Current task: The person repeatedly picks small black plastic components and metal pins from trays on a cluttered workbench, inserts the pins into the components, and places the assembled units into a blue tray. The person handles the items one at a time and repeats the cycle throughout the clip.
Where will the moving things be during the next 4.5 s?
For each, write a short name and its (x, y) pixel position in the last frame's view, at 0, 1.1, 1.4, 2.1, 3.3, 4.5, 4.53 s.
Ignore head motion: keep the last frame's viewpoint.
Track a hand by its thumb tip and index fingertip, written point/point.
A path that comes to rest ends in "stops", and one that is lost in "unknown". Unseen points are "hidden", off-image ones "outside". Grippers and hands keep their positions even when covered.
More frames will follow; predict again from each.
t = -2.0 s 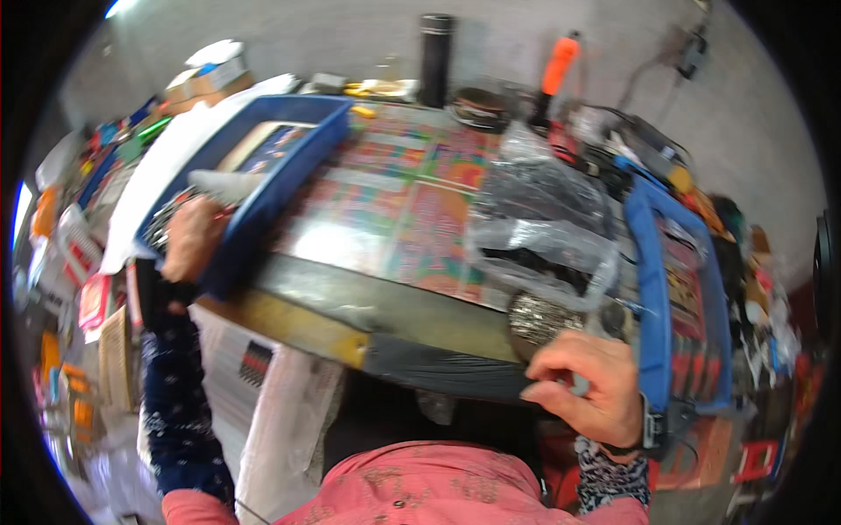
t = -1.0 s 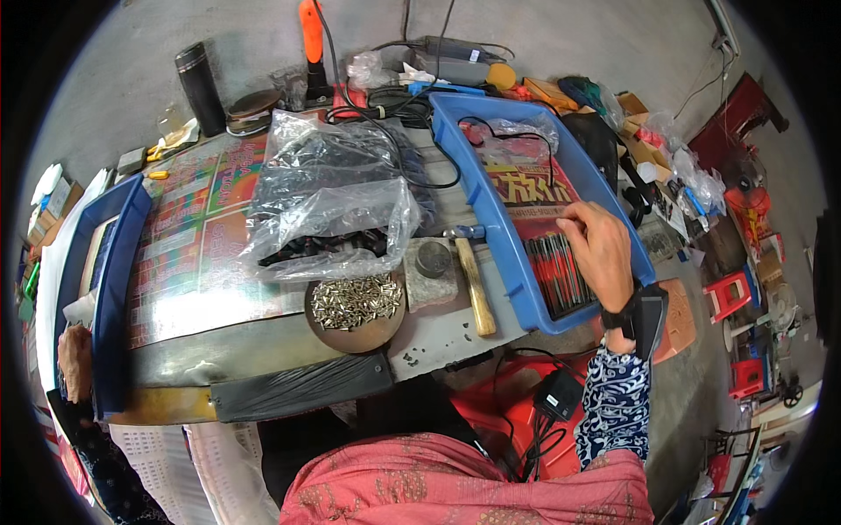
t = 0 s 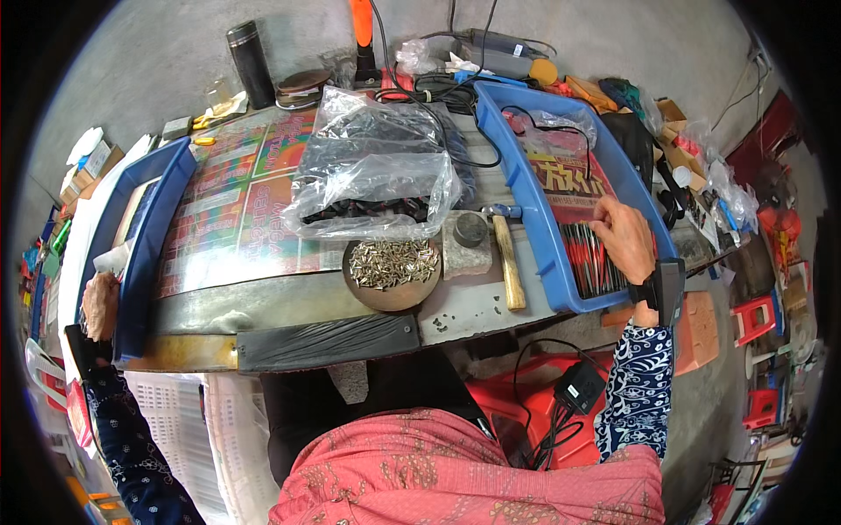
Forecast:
thin metal tweezer blade with red grip: hidden (240, 312) (296, 365) (307, 374) (318, 372) (312, 364) (310, 362)
thin metal tweezer blade with red grip: hidden (543, 261) (382, 346) (321, 374) (326, 373) (319, 363) (318, 362)
left hand: (110, 280)/(107, 280) (238, 330)/(245, 318) (293, 364)/(303, 353) (304, 381)/(311, 373) (312, 378)/(321, 372) (304, 359)/(310, 359) (301, 356)/(309, 356)
right hand: (594, 222)/(603, 215) (514, 270)/(527, 265) (369, 365)/(369, 338) (317, 397)/(298, 347) (328, 396)/(306, 345) (313, 381)/(300, 329) (312, 379)/(298, 328)

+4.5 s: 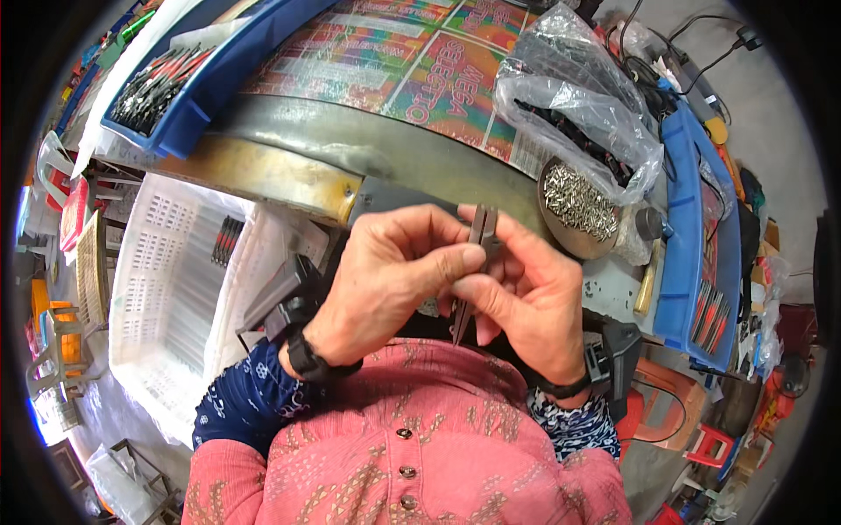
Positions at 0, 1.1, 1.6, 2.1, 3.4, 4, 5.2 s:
thin metal tweezer blade with red grip: (470, 261) (452, 310) (467, 250) (448, 235) (448, 233) (462, 293) (448, 314)
thin metal tweezer blade with red grip: (481, 266) (457, 315) (470, 256) (450, 242) (449, 239) (464, 300) (449, 320)
black plastic component with metal tip: hidden hidden hidden hidden hidden (573, 280) (481, 305)
left hand: (472, 251)/(471, 254) (467, 299)/(470, 295) (477, 262)/(478, 237) (453, 254)/(457, 225) (446, 250)/(453, 224) (462, 307)/(476, 279) (439, 330)/(453, 302)
right hand: (459, 283)/(464, 212) (482, 270)/(475, 257) (488, 239)/(492, 227) (596, 191)/(599, 186) (613, 167)/(621, 160) (552, 287)/(567, 255) (478, 305)/(471, 294)

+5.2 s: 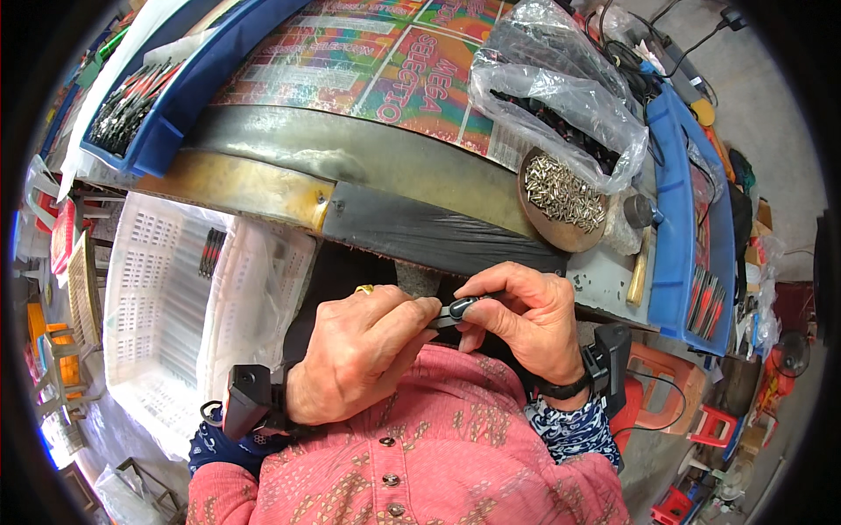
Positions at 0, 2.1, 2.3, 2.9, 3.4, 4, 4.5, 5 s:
black plastic component with metal tip: (465, 307) (444, 317) (447, 299) (449, 282) (452, 285) (454, 296) (460, 304) (465, 310)
small metal pin: hidden hidden hidden (545, 215) (543, 215) (547, 240) (510, 284) (474, 305)
left hand: (423, 334)/(435, 306) (420, 332)/(423, 303) (424, 317)/(431, 285) (425, 301)/(432, 271) (427, 306)/(434, 277) (429, 314)/(434, 288) (438, 324)/(437, 296) (448, 329)/(449, 302)
right hand: (462, 307)/(454, 296) (453, 324)/(451, 292) (520, 276)/(534, 249) (538, 251)/(552, 217) (539, 249)/(547, 219) (552, 244)/(559, 240) (509, 282)/(524, 276) (474, 303)/(487, 295)

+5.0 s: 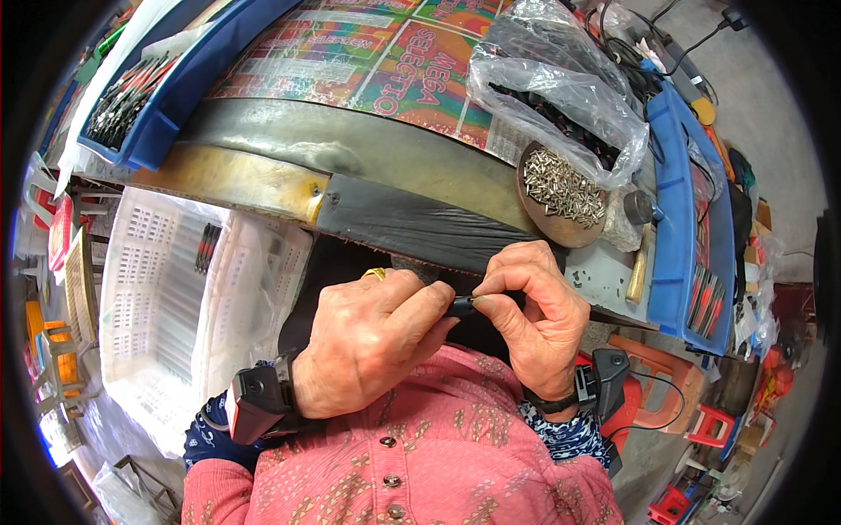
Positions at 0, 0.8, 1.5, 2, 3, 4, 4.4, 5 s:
black plastic component with metal tip: (461, 306) (456, 303) (467, 292) (459, 295) (468, 264) (471, 285) (467, 291) (465, 282)
small metal pin: hidden hidden hidden hidden (545, 212) (487, 285) (477, 290) (471, 285)
left hand: (444, 325)/(444, 297) (440, 315)/(445, 291) (435, 313)/(447, 279) (437, 313)/(451, 279) (445, 281)/(454, 254) (444, 304)/(443, 282) (446, 310)/(443, 291) (444, 301)/(447, 276)
right hand: (470, 299)/(484, 291) (459, 303)/(477, 291) (468, 294)/(453, 282) (461, 286)/(455, 286) (542, 239)/(558, 212) (494, 291)/(506, 282) (476, 299)/(490, 288) (470, 289)/(487, 281)

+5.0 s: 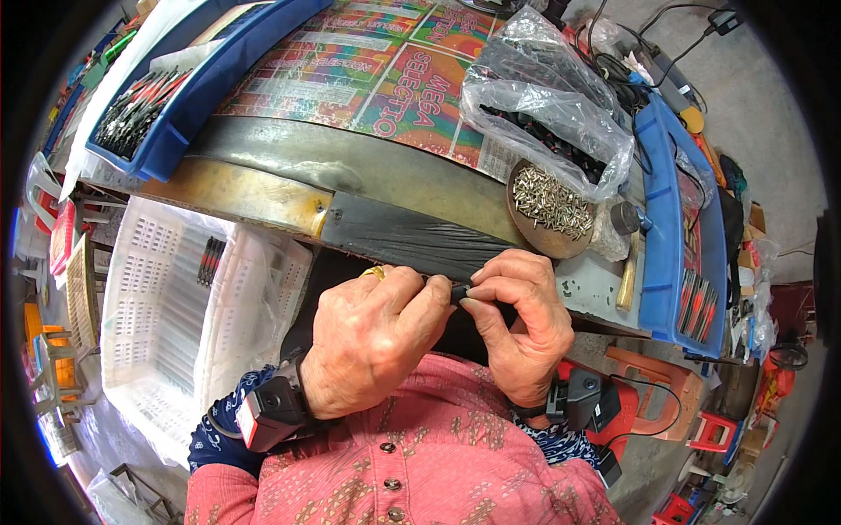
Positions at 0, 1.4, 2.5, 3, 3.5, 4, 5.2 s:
black plastic component with metal tip: (459, 291) (465, 306) (457, 309) (452, 305) stops
right hand: (463, 298)/(479, 290) (475, 308)/(462, 289) (477, 299)/(451, 295) (457, 293)/(450, 291) (463, 289)/(454, 288) (455, 290)/(451, 286) (451, 291)/(447, 287)

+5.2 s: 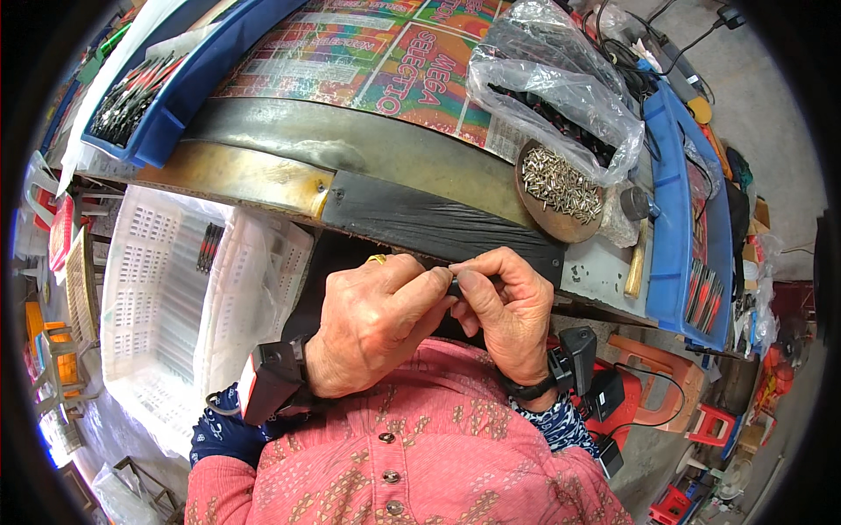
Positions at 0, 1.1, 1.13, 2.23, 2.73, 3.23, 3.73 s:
black plastic component with metal tip: (455, 286) (272, 91) (271, 90) (347, 19) (142, 40) hidden outside
left hand: (436, 304)/(445, 276) (263, 112)/(252, 91) (261, 111)/(250, 91) (326, 29)/(334, 16) (113, 70)/(128, 42) unknown
right hand: (458, 274)/(454, 270) (536, 270)/(533, 253) (536, 270)/(534, 254) (551, 295)/(551, 272) (543, 298)/(540, 282) (545, 287)/(540, 274) (545, 295)/(549, 277)

